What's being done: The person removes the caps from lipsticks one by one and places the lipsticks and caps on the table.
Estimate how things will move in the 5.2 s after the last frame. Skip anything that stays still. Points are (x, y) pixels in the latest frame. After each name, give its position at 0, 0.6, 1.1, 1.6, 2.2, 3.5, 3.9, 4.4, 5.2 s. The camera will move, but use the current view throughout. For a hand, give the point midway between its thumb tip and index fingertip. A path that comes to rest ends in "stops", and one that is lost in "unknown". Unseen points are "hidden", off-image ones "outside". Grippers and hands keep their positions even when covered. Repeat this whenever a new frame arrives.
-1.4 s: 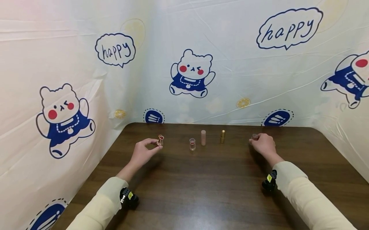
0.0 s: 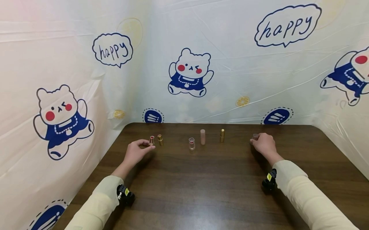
right hand: (249, 141) (249, 141) (249, 142) (248, 141) (248, 141) (247, 131) (230, 132) (205, 140) (189, 144)

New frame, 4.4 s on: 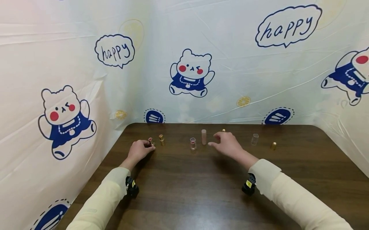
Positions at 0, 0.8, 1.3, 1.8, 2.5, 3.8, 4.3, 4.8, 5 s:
rose-gold lipstick: (193, 145) (193, 145) (193, 145) (192, 145) (191, 147) (201, 145) (204, 144) stops
clear lipstick cap: (193, 141) (193, 141) (193, 141) (192, 141) (191, 143) (203, 140) (208, 139) stops
left hand: (147, 148) (147, 148) (147, 148) (147, 148) (146, 141) (172, 134) (190, 143) (197, 147) (199, 148)
right hand: (206, 140) (190, 144) (186, 148) (185, 147) (184, 148) (194, 145) (199, 143) stops

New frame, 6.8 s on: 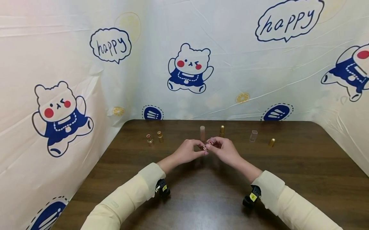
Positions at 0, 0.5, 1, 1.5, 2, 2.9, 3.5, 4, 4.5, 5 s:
rose-gold lipstick: (206, 148) (207, 147) (206, 147) (206, 148) (205, 148) (199, 146) (197, 144) (194, 143) (192, 142) (189, 140)
clear lipstick cap: (210, 142) (211, 143) (211, 143) (210, 144) (210, 144) (216, 140) (219, 141) (224, 141) (232, 140) (236, 141)
left hand: (202, 152) (202, 153) (202, 153) (202, 153) (201, 153) (193, 153) (191, 151) (189, 150) (187, 149) (184, 147)
right hand: (202, 146) (202, 146) (202, 146) (202, 147) (201, 147) (211, 140) (214, 141) (219, 141) (225, 141) (230, 140)

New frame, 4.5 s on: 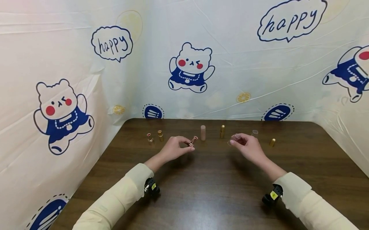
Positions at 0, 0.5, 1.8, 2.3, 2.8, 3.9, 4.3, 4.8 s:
rose-gold lipstick: (193, 141) (189, 140) (174, 137) (172, 137) (170, 138) (165, 137) stops
clear lipstick cap: (233, 140) (237, 140) (253, 139) (257, 140) (256, 141) (258, 143) stops
left hand: (188, 148) (184, 147) (170, 143) (167, 143) (165, 142) (160, 143) stops
right hand: (226, 141) (231, 140) (246, 141) (252, 142) (251, 143) (252, 147) stops

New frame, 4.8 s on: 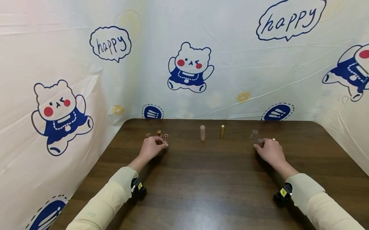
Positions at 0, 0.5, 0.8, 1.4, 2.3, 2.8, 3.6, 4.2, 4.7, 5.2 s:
right hand: (253, 147) (253, 148) (253, 147) (253, 148) (254, 144) (254, 136) (233, 126) (221, 126) (217, 127) (216, 129)

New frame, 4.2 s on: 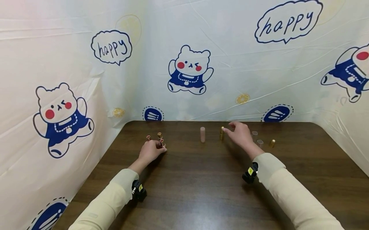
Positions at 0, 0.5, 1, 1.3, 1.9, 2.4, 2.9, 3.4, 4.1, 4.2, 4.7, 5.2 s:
slim gold lipstick with cap: (222, 134) (222, 133) (222, 133) (222, 133) (223, 133) (225, 134) (228, 135) (229, 137) (221, 142) (219, 143) (216, 144) (214, 144)
left hand: (159, 149) (159, 149) (159, 149) (159, 150) (159, 149) (159, 147) (159, 142) (164, 136) (184, 136) (188, 137) (201, 144) (207, 148)
right hand: (221, 127) (217, 129) (216, 131) (216, 132) (217, 132) (218, 133) (223, 134) (223, 136) (215, 142) (214, 142) (210, 143) (207, 145)

